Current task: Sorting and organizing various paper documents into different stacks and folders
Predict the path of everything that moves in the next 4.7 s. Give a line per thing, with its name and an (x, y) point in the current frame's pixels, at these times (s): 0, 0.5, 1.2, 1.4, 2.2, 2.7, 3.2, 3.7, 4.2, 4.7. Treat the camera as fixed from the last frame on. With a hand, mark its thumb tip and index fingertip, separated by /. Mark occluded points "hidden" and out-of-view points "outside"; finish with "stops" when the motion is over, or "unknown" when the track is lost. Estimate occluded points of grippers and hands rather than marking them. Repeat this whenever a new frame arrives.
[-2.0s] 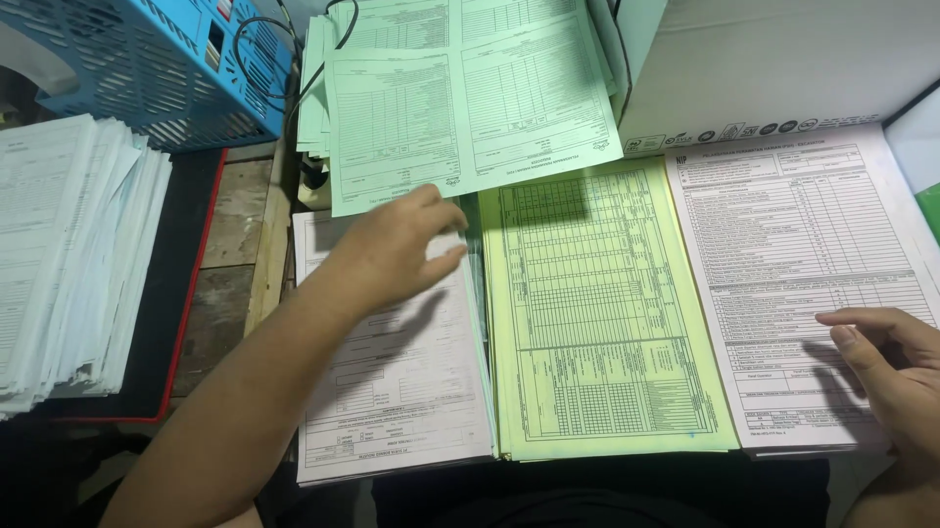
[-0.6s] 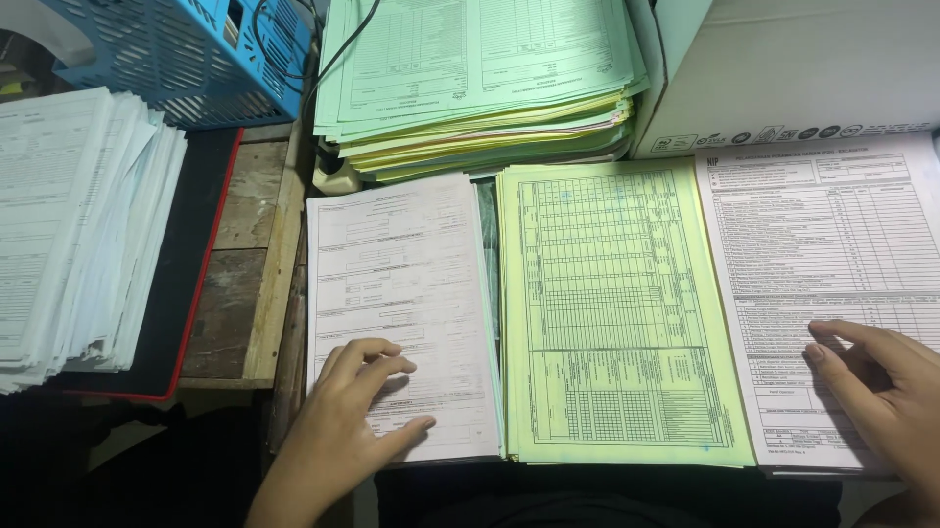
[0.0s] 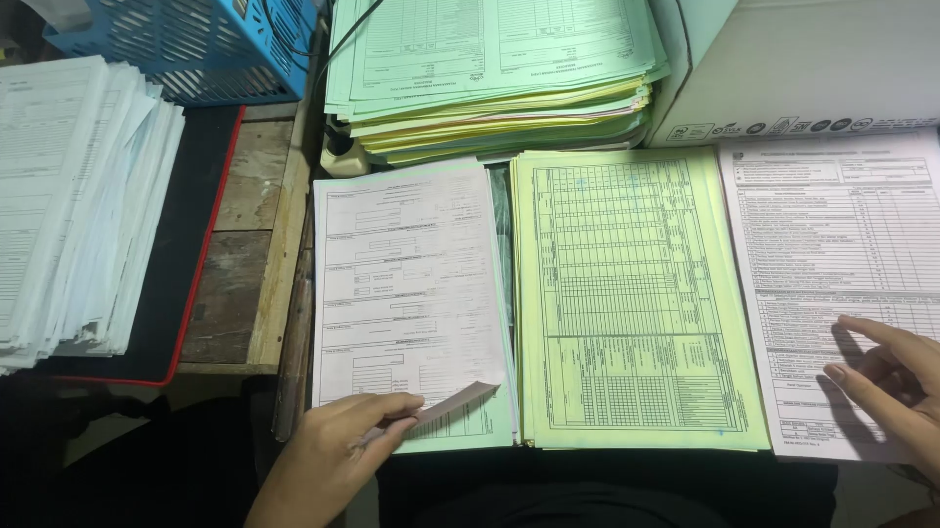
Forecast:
pink printed form: (408, 301) (412, 302) (671, 282) (746, 260) (869, 337) (873, 303) (860, 288) stops
green printed form: (470, 425) (470, 425) (470, 425) (470, 425) (470, 425) (470, 425) (470, 425) (406, 326) (394, 329) (411, 309)
left hand: (409, 431)/(419, 399) (436, 401)/(421, 390) (471, 383)/(468, 383) (465, 366)/(462, 366) (481, 377)/(481, 376) (479, 378)/(478, 376) (482, 380)/(482, 380) (496, 448)/(489, 395) (390, 494)/(420, 412) (413, 443)/(425, 422)
right hand: (833, 374)/(838, 322) (680, 455)/(655, 405) (840, 360)/(873, 309) (914, 355)/outside (910, 176)/(860, 144) (735, 402)/(734, 324) (853, 362)/(859, 316) (819, 371)/(813, 317) (812, 350)/(809, 309) (798, 402)/(783, 377)

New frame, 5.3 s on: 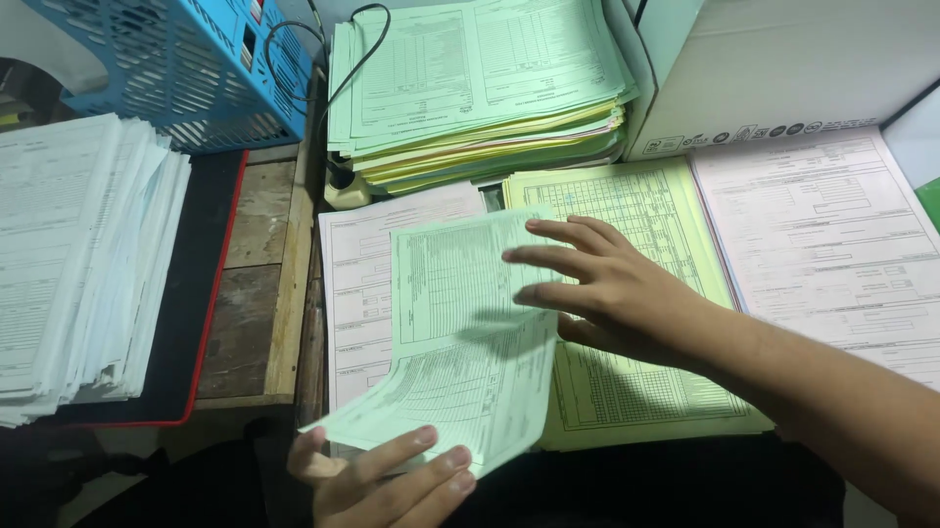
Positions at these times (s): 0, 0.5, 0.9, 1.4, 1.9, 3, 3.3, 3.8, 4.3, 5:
green printed form: (463, 340) (520, 218) (468, 182) (517, 119) (480, 70) (485, 79) stops
pink printed form: (364, 301) (364, 301) (364, 301) (364, 301) (364, 301) (416, 332) (427, 325) (439, 296) (573, 344) (882, 315)
left hand: (439, 499)/(469, 482) (452, 383)/(447, 385) (468, 387)/(461, 369) (466, 377)/(460, 366) (466, 380)/(459, 370) (483, 526)/(495, 394) (477, 469)/(495, 376) (468, 400)/(448, 372) (576, 460)/(571, 419) (497, 392)/(488, 355)
right hand: (551, 317)/(531, 302) (591, 188)/(559, 203) (487, 251)/(486, 247) (543, 132)/(529, 119) (476, 149)/(487, 130) (640, 426)/(611, 412) (627, 463)/(597, 448) (593, 481)/(557, 444) (687, 383)/(680, 329) (916, 179)/(900, 167)

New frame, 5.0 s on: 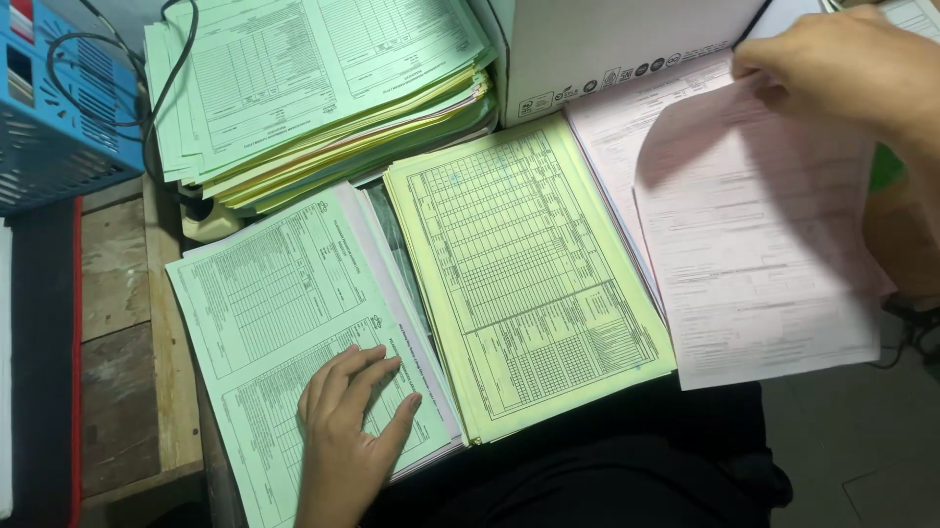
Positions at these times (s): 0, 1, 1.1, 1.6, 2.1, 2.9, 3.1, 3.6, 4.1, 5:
pink printed form: (756, 235) (689, 194) stops
green printed form: (308, 352) (308, 352) (308, 352) (309, 349) (355, 344) (482, 310) (525, 236) (434, 135) (362, 57) (309, 57)
left hand: (413, 400)/(398, 364) (416, 402)/(402, 370) (419, 417)/(398, 378) (377, 476)/(379, 428) (452, 507)/(468, 479) (416, 481)/(415, 456) (424, 444)/(415, 409) (419, 425)/(409, 398) stops
right hand: (769, 93)/(755, 84) (707, 271)/(691, 229) (709, 269)/(701, 223) (678, 309)/(660, 265) (567, 419)/(527, 374) (563, 327)/(530, 312) (584, 247)/(543, 234) (411, 168)/(399, 179) (391, 136)/(382, 123) (310, 200)/(317, 129)

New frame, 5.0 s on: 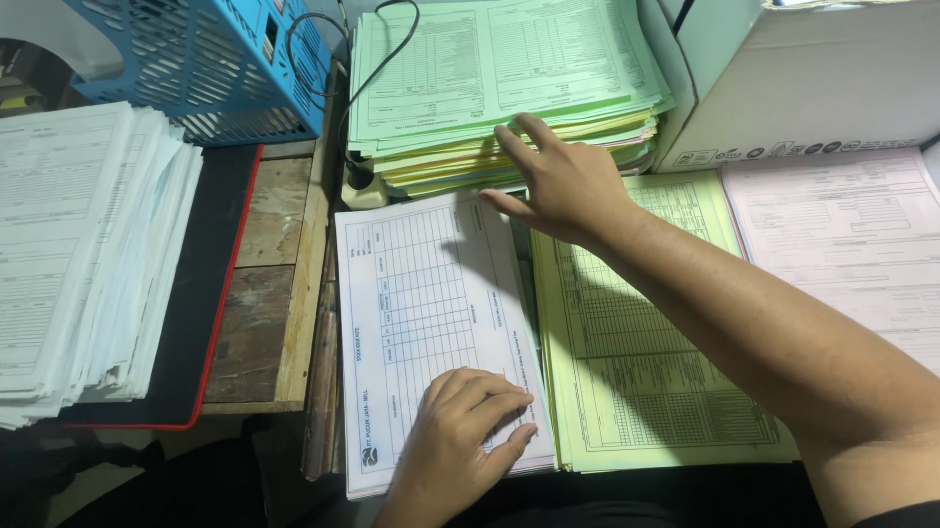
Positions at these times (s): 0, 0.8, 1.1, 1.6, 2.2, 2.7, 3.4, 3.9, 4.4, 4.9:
pale pink form with blue table: (438, 330) (474, 325) (479, 334) (570, 362) (804, 363) (923, 307) (869, 284) stops
green printed form: hidden hidden (452, 332) (452, 332) (452, 332) (452, 332) (452, 320) (447, 322) (474, 345) (553, 118)
left hand: (534, 429)/(528, 400) (522, 446)/(526, 428) (530, 458)/(506, 420) (615, 500)/(604, 477) (599, 496)/(593, 459) (490, 501)/(491, 422) (479, 433)/(495, 411) (471, 422)/(482, 409) (496, 498)/(505, 510) (468, 393)/(456, 375)
right hand: (479, 196)/(500, 135) (711, 458)/(672, 414) (695, 519)/(664, 496) (661, 482)/(634, 428) (886, 413)/(852, 365) outside (829, 374)/(826, 317) (682, 436)/(636, 340) (566, 308)/(518, 294) (626, 137)/(590, 117)

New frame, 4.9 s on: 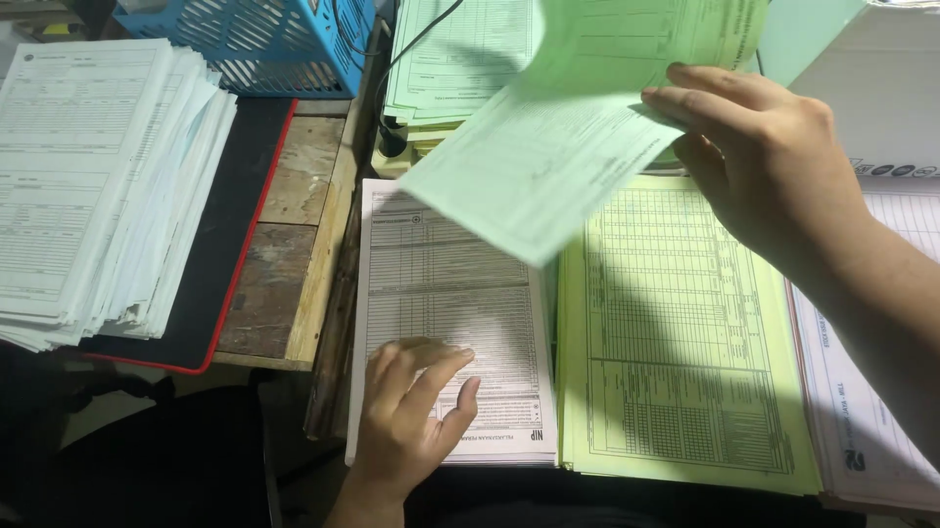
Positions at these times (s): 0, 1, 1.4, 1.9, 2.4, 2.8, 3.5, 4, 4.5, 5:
green printed form: (602, 103) (547, 41) stops
pink checklist form: (452, 323) (452, 323) (452, 323) (460, 327) (515, 330) (606, 360) outside (938, 338) (925, 347) (925, 347)
green printed form: hidden hidden hidden (467, 312) (467, 312) (467, 312) (467, 312) (467, 312) (466, 305) (534, 369)
left hand: (476, 378)/(466, 359) (484, 373)/(485, 355) (492, 379)/(489, 356) (482, 475)/(504, 432) (544, 440)/(531, 416) (642, 502)/(622, 469) (556, 409)/(554, 391) (556, 416)/(554, 396) (487, 456)/(514, 413) outside
right hand: (682, 132)/(647, 105) (513, 142)/(531, 100) (620, 385)/(591, 316) (704, 525)/(654, 461) outside/(594, 425) (674, 466)/(658, 423) outside (898, 375)/(892, 344) (794, 478)/(763, 440) (679, 497)/(643, 453)

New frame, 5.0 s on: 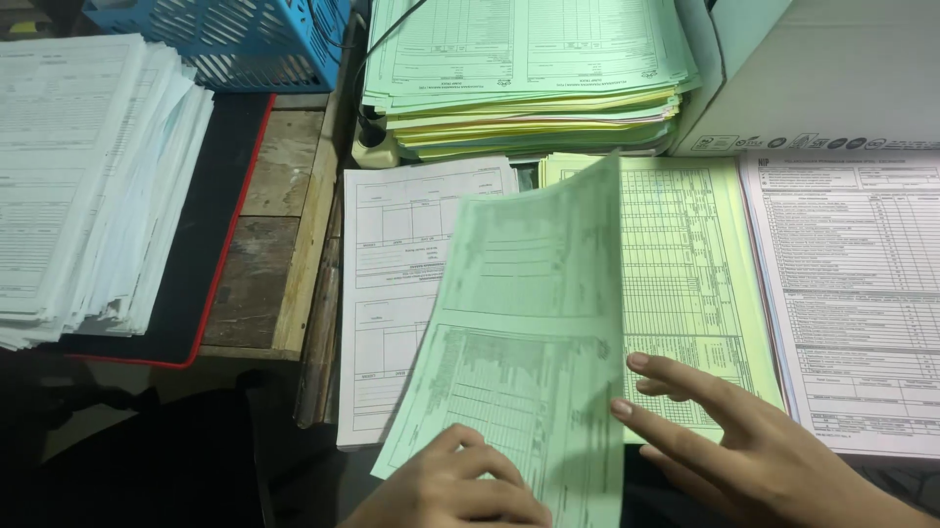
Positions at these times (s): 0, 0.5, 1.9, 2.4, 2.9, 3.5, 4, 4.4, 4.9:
green printed form: (514, 330) (484, 323) (607, 69) (541, 104) (530, 31) (532, 45) stops
pale pink two-part form: (399, 286) (399, 286) (399, 286) (399, 286) (399, 286) (439, 303) (493, 289) (509, 293) (691, 412)
left hand: outside/(544, 520) (433, 486)/(454, 483) (454, 356)/(449, 342) (455, 356)/(449, 342) (456, 356)/(449, 342) (470, 482)/(468, 373) (463, 419)/(459, 409) (475, 382)/(448, 392) (598, 433)/(592, 430)
right hand: (657, 450)/(620, 408) (599, 299)/(584, 285) (709, 54)/(707, 49) (559, 185)/(537, 148) (521, 138)/(517, 76) (689, 431)/(649, 371) (677, 464)/(652, 454) (587, 519)/(562, 503) (576, 517)/(612, 395)

